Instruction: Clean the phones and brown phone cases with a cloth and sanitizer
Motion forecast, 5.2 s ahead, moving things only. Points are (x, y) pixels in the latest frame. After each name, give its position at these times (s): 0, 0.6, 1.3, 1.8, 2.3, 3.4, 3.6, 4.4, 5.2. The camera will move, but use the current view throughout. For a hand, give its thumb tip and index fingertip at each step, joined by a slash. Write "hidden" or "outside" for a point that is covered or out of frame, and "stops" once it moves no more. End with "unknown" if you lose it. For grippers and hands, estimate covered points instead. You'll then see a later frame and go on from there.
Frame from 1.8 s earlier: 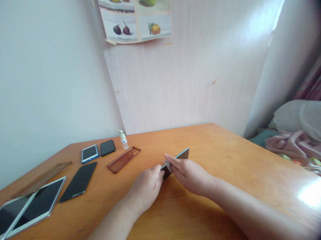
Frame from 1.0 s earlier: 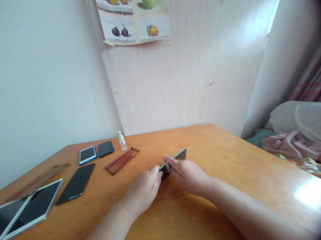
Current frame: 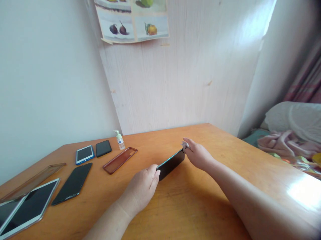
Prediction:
small grey cleaning cloth: (185, 145) (183, 149) (179, 149) (179, 148) (176, 152) (183, 149) (170, 164) (177, 151) (173, 155)
left hand: (160, 172)/(157, 179) (161, 172)/(158, 180) (161, 173)/(158, 180) (161, 173)/(158, 180) (161, 173)/(159, 180) (162, 174)/(160, 181) (161, 174)/(160, 180) (161, 172)/(158, 181) (165, 176)/(162, 168)
right hand: (185, 147)/(183, 141) (184, 145)/(183, 147) (181, 149)/(176, 150) (181, 148)/(178, 152) (178, 151)/(176, 158) (182, 146)/(185, 155) (171, 158)/(174, 168) (178, 150)/(175, 152) (178, 157)/(173, 157)

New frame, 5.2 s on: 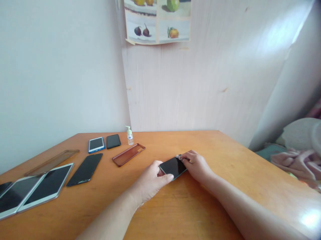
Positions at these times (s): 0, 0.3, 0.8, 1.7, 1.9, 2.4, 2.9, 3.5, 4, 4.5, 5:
small grey cleaning cloth: (180, 157) (184, 161) (190, 158) (185, 158) (186, 162) (180, 162) (184, 158) (185, 156) (184, 157) (185, 158) (185, 162)
left hand: (172, 176)/(169, 169) (173, 183)/(167, 169) (174, 186)/(167, 166) (174, 177)/(168, 163) (177, 187)/(168, 162) (174, 184)/(169, 165) (173, 184)/(167, 163) (172, 184)/(163, 159) stops
right hand: (185, 160)/(179, 160) (188, 159)/(183, 161) (193, 155)/(190, 156) (185, 155)/(184, 160) (188, 158)/(191, 164) (184, 163)/(180, 165) (184, 162)/(183, 159) (183, 164)/(182, 158) (182, 166)/(180, 157) (183, 167)/(180, 159) (183, 174)/(181, 167)

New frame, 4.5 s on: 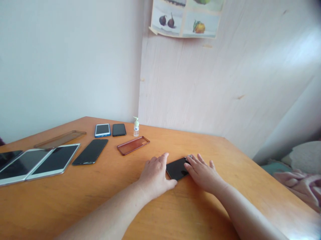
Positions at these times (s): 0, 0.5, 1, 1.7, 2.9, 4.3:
small grey cleaning cloth: (189, 158) (189, 162) (189, 167) (175, 173) (187, 158) (174, 161)
right hand: (186, 167)/(183, 159) (186, 173)/(183, 166) (188, 178)/(185, 171) (180, 184)/(174, 175) (185, 164)/(183, 158) (176, 170)/(172, 161)

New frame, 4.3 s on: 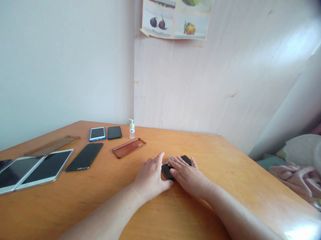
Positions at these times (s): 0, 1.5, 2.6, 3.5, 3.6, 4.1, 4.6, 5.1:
small grey cleaning cloth: (171, 161) (171, 173) (189, 166) (167, 168) (177, 161) (175, 160) (173, 162) (168, 168)
left hand: (169, 181)/(163, 154) (170, 181)/(164, 156) (171, 183)/(167, 160) (170, 181)/(164, 156) stops
right hand: (172, 171)/(168, 162) (176, 185)/(171, 172) (190, 173)/(187, 169) (171, 178)/(165, 168) (179, 168)/(176, 160) (177, 165)/(174, 159) (175, 173)/(172, 162) (173, 180)/(169, 167)

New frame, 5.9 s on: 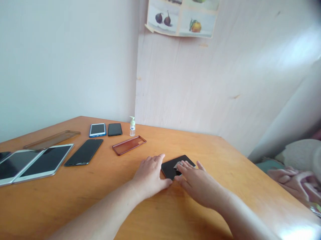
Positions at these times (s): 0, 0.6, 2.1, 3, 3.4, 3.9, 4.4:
small grey cleaning cloth: (178, 166) (185, 155) (192, 166) (186, 164) (181, 161) (165, 166) (165, 169)
left hand: (170, 181)/(166, 157) (169, 179)/(165, 158) (167, 178)/(165, 163) (169, 184)/(164, 160) (169, 184)/(164, 158) (169, 183)/(162, 152) (170, 183)/(163, 154)
right hand: (178, 177)/(176, 168) (185, 159)/(181, 154) (193, 172)/(190, 170) (188, 175)/(182, 173) (181, 171)/(177, 163) (169, 174)/(164, 164) (171, 178)/(165, 167)

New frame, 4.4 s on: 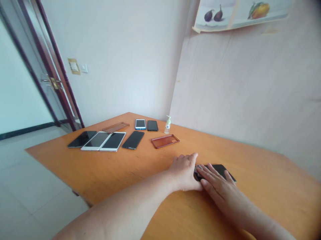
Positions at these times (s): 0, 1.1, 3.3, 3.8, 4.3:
black smartphone with light blue edge: (215, 173) (208, 174) hidden hidden (208, 174)
small grey cleaning cloth: (199, 171) (216, 165) hidden hidden hidden
right hand: (205, 182)/(198, 169) (217, 175)/(212, 165) unknown

